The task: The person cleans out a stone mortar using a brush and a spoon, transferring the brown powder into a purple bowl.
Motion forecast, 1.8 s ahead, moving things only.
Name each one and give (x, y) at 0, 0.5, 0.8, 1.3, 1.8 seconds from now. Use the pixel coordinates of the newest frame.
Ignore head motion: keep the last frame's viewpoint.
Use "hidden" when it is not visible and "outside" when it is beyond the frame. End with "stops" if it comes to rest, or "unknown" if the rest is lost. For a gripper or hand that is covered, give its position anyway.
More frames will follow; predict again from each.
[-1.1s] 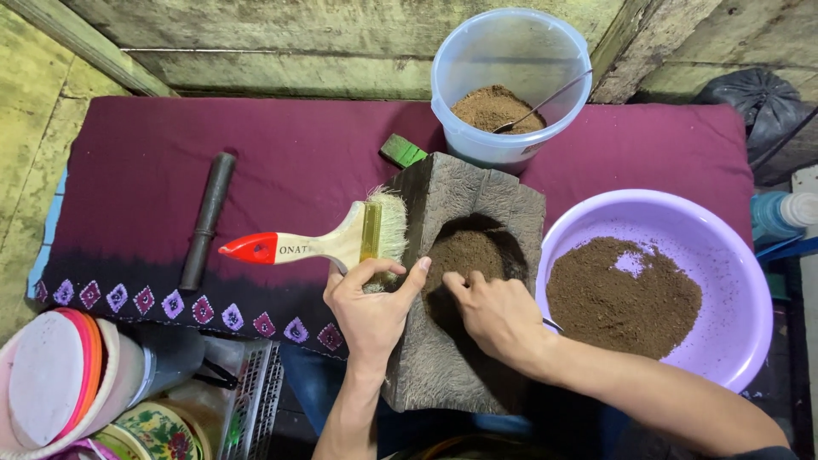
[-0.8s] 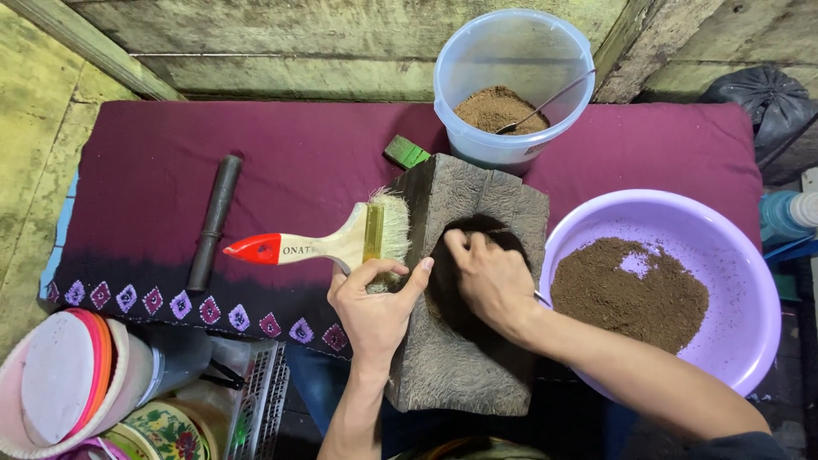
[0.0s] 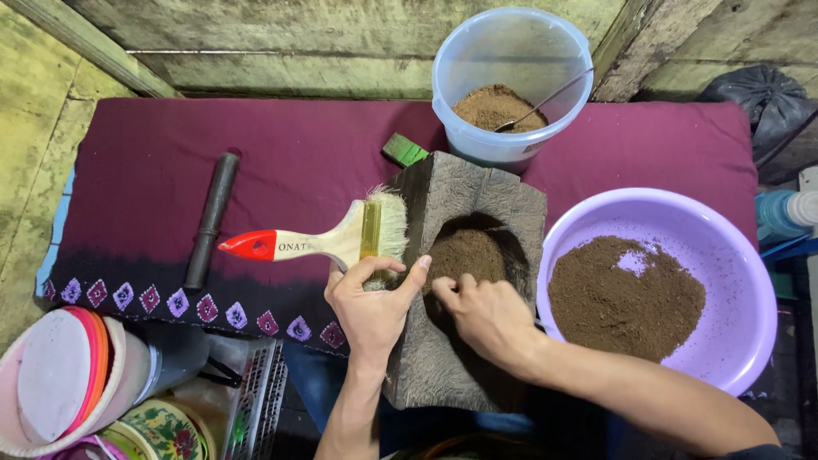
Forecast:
metal spoon: (538, 326) (533, 330) (549, 310) (549, 332) (537, 323)

